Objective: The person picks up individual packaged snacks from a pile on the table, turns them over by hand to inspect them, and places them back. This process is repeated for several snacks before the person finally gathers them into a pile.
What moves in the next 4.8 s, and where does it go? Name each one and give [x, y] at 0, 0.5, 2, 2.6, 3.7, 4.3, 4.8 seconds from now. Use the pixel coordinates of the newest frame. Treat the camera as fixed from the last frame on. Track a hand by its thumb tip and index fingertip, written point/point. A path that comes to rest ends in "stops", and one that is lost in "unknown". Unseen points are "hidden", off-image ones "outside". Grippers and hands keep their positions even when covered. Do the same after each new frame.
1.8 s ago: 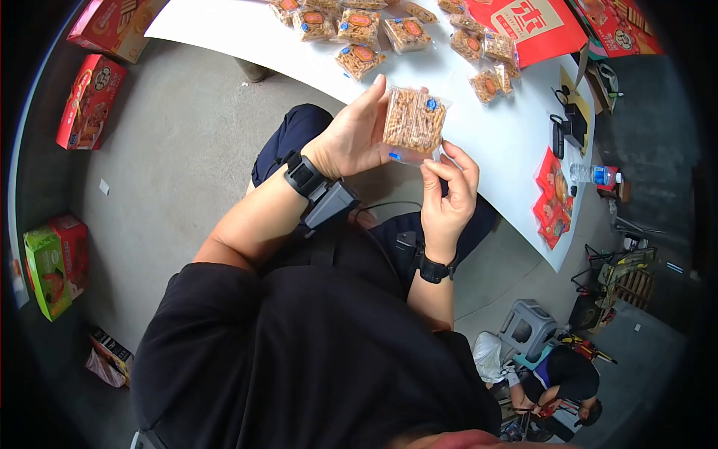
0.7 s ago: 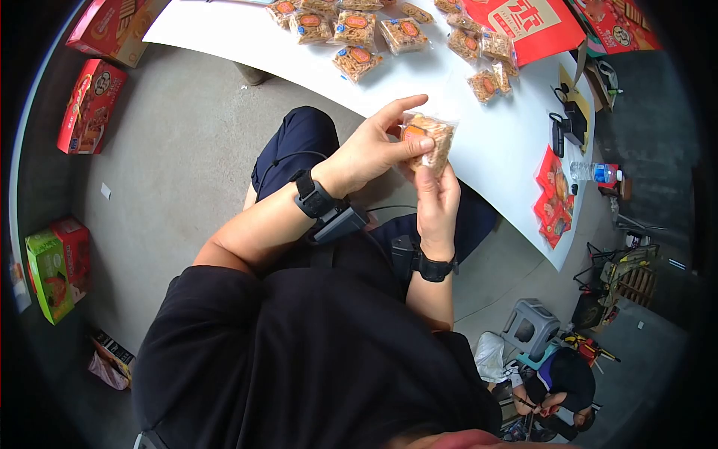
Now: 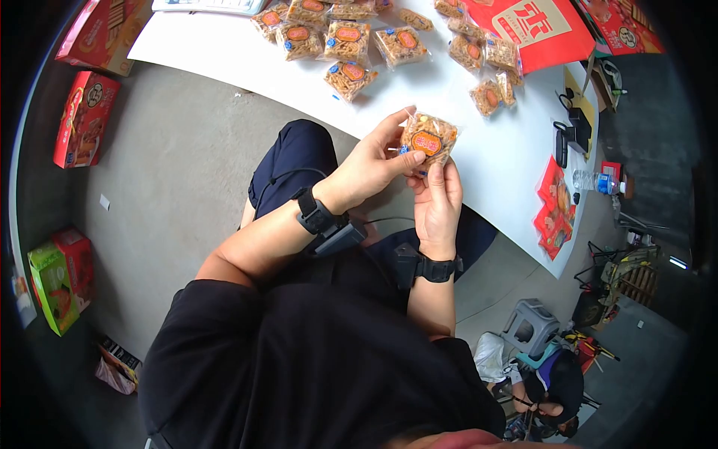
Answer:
clear-wrapped snack with orange label: [427, 141] [436, 62] [399, 17] stops
clear-wrapped snack with orange label: [486, 98] [486, 98] [428, 174] [428, 203] [427, 148] [415, 154] [408, 161]
left hand: [422, 156]/[415, 114] [426, 70]/[417, 21] [432, 168]/[442, 150] [425, 174]/[437, 177] [390, 119]/[411, 118] [389, 117]/[423, 130] [393, 125]/[434, 122]
right hand: [441, 162]/[430, 148] [453, 117]/[464, 102] [464, 177]/[483, 152] [479, 194]/[471, 202] [450, 186]/[450, 188] [425, 199]/[431, 204] [404, 206]/[412, 210]

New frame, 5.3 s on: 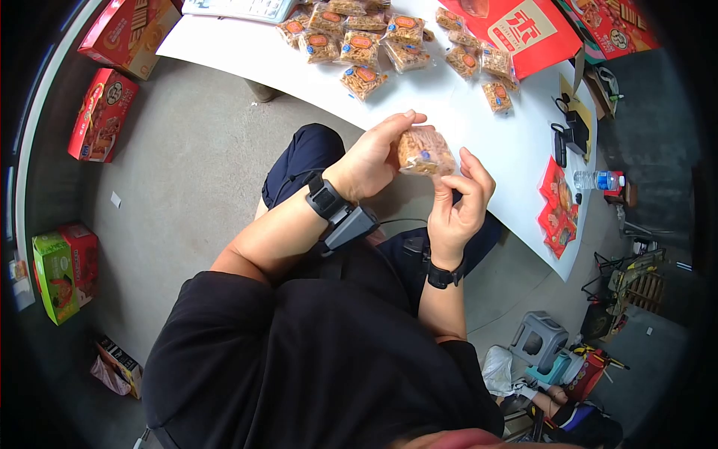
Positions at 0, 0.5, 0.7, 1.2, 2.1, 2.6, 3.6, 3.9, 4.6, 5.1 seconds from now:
clear-wrapped snack with orange label: [424, 152] [424, 172] [426, 175] [411, 143] [423, 57] [404, 7] [371, 3] stops
clear-wrapped snack with orange label: [462, 62] [462, 62] [462, 62] [462, 62] [462, 62] [463, 61] [446, 116] [412, 139] [420, 178] [412, 123]
left hand: [403, 112]/[427, 121] [438, 171]/[441, 155] [435, 166]/[438, 157] [401, 117]/[413, 116] [419, 61]/[412, 32] [406, 15]/[404, 3] [429, 117]/[418, 92] [421, 130]/[426, 114] [419, 139]/[419, 151] [391, 97]/[409, 92]
right hand: [433, 173]/[443, 178] [455, 163]/[458, 166] [469, 158]/[460, 153] [424, 162]/[418, 152] [441, 104]/[449, 94] [461, 69]/[475, 61] [430, 131]/[472, 127] [440, 156]/[459, 141] [464, 164]/[457, 169] [431, 158]/[424, 160]

